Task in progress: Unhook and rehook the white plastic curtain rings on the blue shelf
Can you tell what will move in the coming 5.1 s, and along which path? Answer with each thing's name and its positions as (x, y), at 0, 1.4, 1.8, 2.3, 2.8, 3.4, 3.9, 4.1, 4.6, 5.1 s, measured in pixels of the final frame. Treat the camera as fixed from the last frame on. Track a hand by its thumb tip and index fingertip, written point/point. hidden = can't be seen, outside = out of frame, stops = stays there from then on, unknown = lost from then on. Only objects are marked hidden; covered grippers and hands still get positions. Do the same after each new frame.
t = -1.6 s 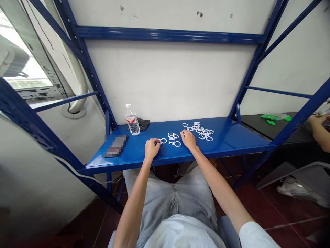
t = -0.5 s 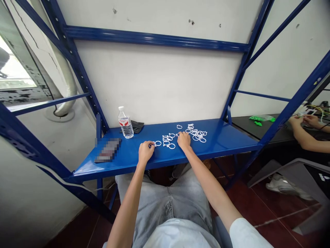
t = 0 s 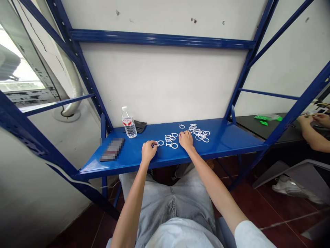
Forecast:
right hand: (180, 135)/(180, 135) (182, 134)/(185, 131) (184, 136)/(184, 133) (181, 135)/(182, 135) (179, 136)/(181, 135) (180, 134)/(181, 130) (171, 140)/(175, 140) (171, 141)/(174, 141) (184, 129)/(181, 131) (183, 131)/(181, 134)

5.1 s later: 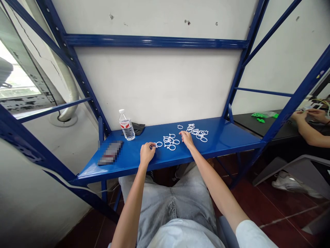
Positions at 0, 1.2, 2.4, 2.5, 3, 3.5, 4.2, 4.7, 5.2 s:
right hand: (181, 131)/(179, 135) (181, 133)/(177, 136) (180, 133)/(178, 136) (179, 133)/(178, 136) (178, 133)/(177, 136) (178, 132)/(177, 137) (179, 131)/(178, 136) (177, 134)/(175, 133) (185, 136)/(188, 131)

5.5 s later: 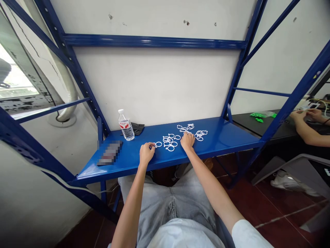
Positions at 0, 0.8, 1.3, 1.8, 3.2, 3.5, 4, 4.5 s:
left hand: (152, 147)/(155, 145) (152, 147)/(155, 145) (152, 147)/(155, 145) (152, 146)/(155, 145) (152, 146)/(155, 145) (169, 141)/(172, 139) (194, 137)/(194, 141) (190, 137)/(189, 135)
right hand: (184, 137)/(184, 133) (187, 130)/(184, 132) (184, 129)/(182, 133) (182, 130)/(181, 136) (193, 135)/(197, 135) (193, 136)/(197, 137) (197, 136)/(201, 138) (194, 131)/(195, 135)

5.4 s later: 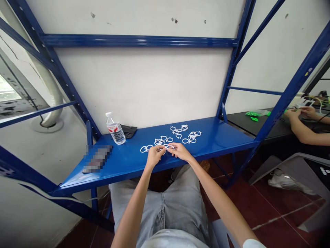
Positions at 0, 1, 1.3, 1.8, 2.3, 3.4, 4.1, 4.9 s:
white plastic curtain ring: (178, 136) (178, 136) (178, 136) (178, 136) (178, 136) (179, 135) (162, 150) hidden
white plastic curtain ring: (167, 147) (148, 150) hidden hidden hidden hidden hidden hidden
white plastic curtain ring: (186, 141) (182, 142) (178, 143) (166, 150) (164, 150) hidden hidden hidden
left hand: (167, 147)/(166, 148) (144, 153)/(143, 153) (156, 151)/(156, 147) (166, 150)/(166, 150) (167, 154)/(165, 149) (159, 151)/(156, 144) (163, 152)/(161, 142) (162, 151)/(159, 144)
right hand: (167, 149)/(166, 146) (185, 144)/(182, 144) (180, 145)/(177, 143) (165, 153)/(162, 150) (167, 151)/(163, 149) (179, 139)/(180, 135) (167, 149)/(163, 150) (185, 141)/(187, 138)

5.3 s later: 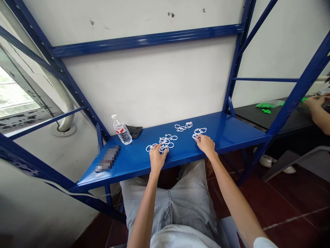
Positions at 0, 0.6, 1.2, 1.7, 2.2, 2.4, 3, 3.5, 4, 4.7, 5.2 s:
white plastic curtain ring: (196, 137) (196, 139) (176, 143) (164, 143) hidden hidden hidden hidden hidden hidden hidden
white plastic curtain ring: hidden hidden (196, 139) (196, 139) (190, 140) (182, 141) (174, 146) (166, 149) hidden hidden hidden
white plastic curtain ring: hidden (197, 132) (197, 132) (197, 132) (197, 132) (197, 132) (197, 132) (197, 132) (197, 132) (191, 131) (170, 148)
left hand: (166, 148)/(163, 143) (194, 144)/(195, 139) (176, 141)/(176, 144) (166, 140)/(167, 142) (158, 144)/(158, 141) (169, 146)/(169, 140) (177, 149)/(175, 144) (166, 146)/(163, 141) (152, 144)/(150, 143) (154, 145)/(156, 143) (173, 152)/(171, 146)
right hand: (196, 138)/(196, 139) (200, 135)/(198, 140) (180, 145)/(180, 147) (180, 144)/(178, 139) (193, 142)/(191, 139) (185, 143)/(183, 141) (176, 145)/(174, 145) (191, 138)/(189, 133) (199, 137)/(199, 133) (193, 132)/(191, 133) (174, 147)/(172, 147)

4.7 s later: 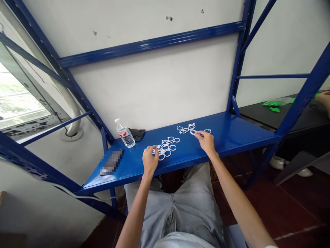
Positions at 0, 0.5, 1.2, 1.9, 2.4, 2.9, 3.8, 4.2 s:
white plastic curtain ring: (193, 132) (172, 151) (169, 151) hidden hidden hidden hidden hidden
white plastic curtain ring: hidden (202, 134) (202, 134) (180, 142) (172, 150) (173, 149) (174, 150) (179, 147)
left hand: (156, 148)/(158, 146) (175, 154)/(174, 148) (173, 153)/(171, 145) (172, 150)/(171, 147) (171, 150)/(171, 148) (171, 150)/(170, 150) stops
right hand: (195, 133)/(194, 134) (176, 149)/(174, 149) (190, 139)/(190, 134) (182, 144)/(181, 144) (174, 153)/(173, 154) (174, 154)/(171, 147) (172, 153)/(172, 149) (183, 143)/(184, 134)

